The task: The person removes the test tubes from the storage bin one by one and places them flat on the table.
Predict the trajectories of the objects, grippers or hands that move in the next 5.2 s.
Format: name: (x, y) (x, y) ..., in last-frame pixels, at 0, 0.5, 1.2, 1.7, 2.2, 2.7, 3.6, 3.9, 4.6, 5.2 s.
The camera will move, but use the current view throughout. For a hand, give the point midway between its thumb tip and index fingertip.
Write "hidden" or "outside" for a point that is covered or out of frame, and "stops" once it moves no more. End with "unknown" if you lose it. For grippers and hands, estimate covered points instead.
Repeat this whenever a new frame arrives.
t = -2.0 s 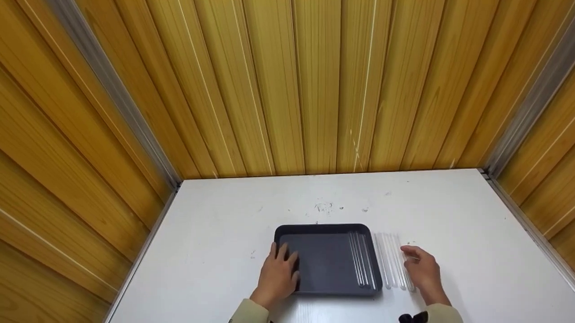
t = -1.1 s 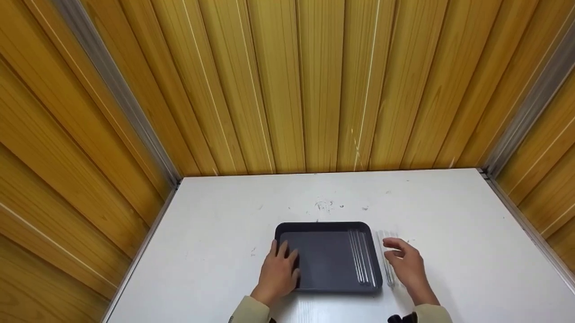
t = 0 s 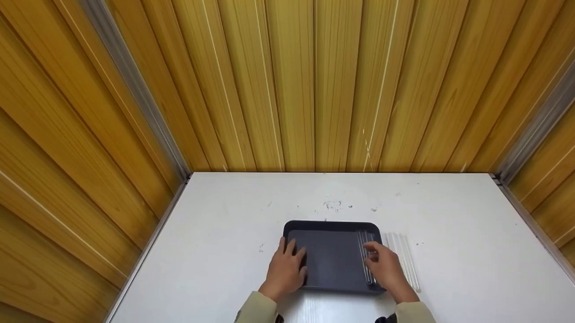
clear glass test tube: (364, 257) (364, 257) (356, 255) (355, 253) (364, 253) (380, 253) (408, 259) (411, 260) (419, 261) (416, 260)
right hand: (370, 255) (365, 259) (360, 261) (356, 260) (366, 254) (382, 253) (408, 258) (414, 260) (424, 263) (421, 260)

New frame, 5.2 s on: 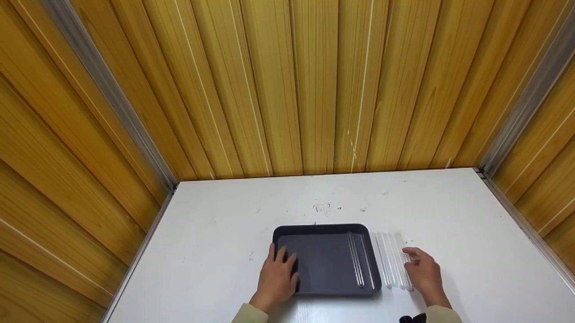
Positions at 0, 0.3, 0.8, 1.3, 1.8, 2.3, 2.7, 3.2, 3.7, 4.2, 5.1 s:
clear glass test tube: (356, 259) (356, 259) (356, 259) (356, 259) (348, 258) (344, 258) (349, 256) (361, 255) (383, 249) (401, 251) (407, 258)
right hand: (411, 258) (412, 257) (388, 243) (358, 248) (352, 258) (347, 256) (350, 253) (363, 247) (386, 240) (402, 245) (408, 254)

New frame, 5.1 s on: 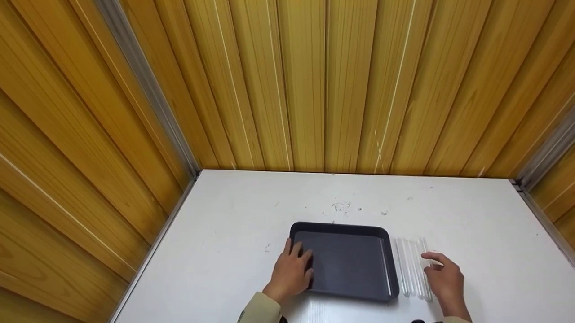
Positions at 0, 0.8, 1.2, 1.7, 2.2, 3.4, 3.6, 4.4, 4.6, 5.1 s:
clear glass test tube: (386, 266) (386, 266) (386, 266) (386, 266) (386, 266) (384, 265) (379, 266) (369, 264) (368, 263) (377, 264)
right hand: (430, 264) (428, 266) (423, 260) (407, 251) (393, 251) (373, 258) (372, 260) (370, 267) (369, 264) (377, 260)

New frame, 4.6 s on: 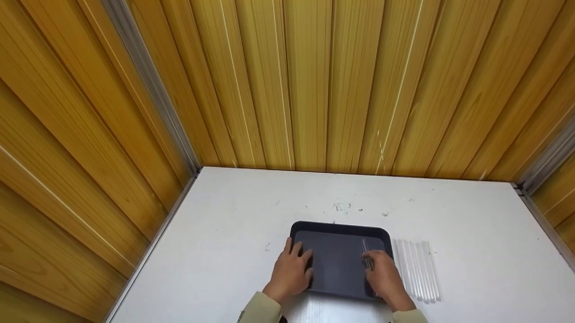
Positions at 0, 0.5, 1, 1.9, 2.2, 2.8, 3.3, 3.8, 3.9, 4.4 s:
clear glass test tube: (368, 264) (377, 265) (379, 264) (392, 262) (395, 265) (421, 267) (433, 268) (439, 272) stops
right hand: (370, 265) (378, 261) (381, 259) (394, 258) (397, 259) (423, 261) (434, 262) (441, 268) stops

